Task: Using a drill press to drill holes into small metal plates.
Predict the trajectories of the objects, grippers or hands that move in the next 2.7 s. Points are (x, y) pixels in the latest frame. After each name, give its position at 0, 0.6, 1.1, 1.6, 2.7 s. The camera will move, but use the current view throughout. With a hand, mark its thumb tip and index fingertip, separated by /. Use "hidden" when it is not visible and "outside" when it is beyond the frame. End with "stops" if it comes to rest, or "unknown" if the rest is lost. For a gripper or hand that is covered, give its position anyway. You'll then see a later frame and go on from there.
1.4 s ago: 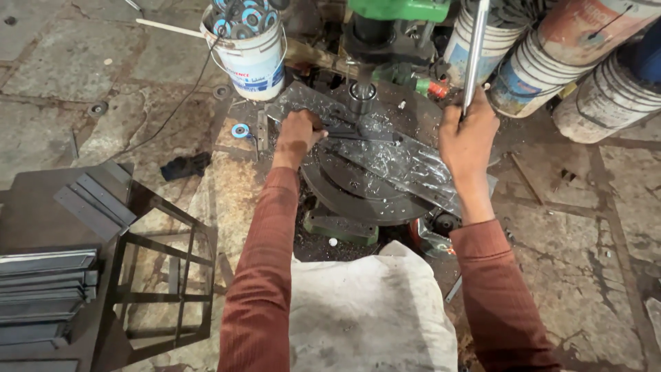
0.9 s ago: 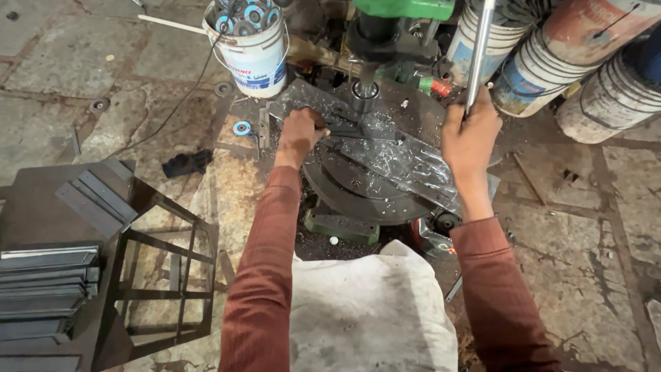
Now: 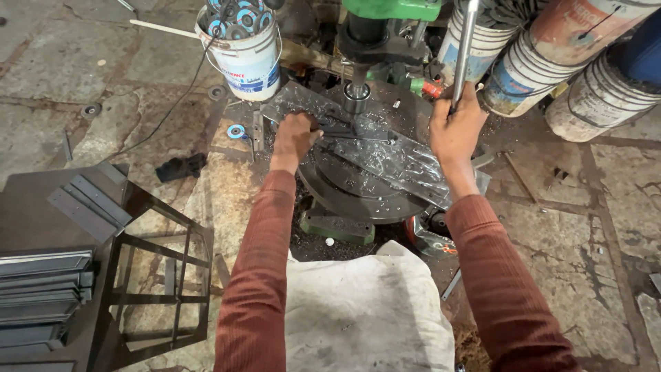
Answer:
drill press feed lever: (464, 54) (463, 52) (464, 48) (463, 48) outside
left hand: (321, 133)/(313, 130) (308, 134)/(310, 129) (305, 132)/(314, 128) (305, 132)/(313, 129) (300, 139)/(311, 126)
right hand: (447, 97)/(448, 95) (446, 93)/(448, 93) (445, 92)/(449, 91) (445, 89)/(447, 90) (542, 15)/(550, 9)

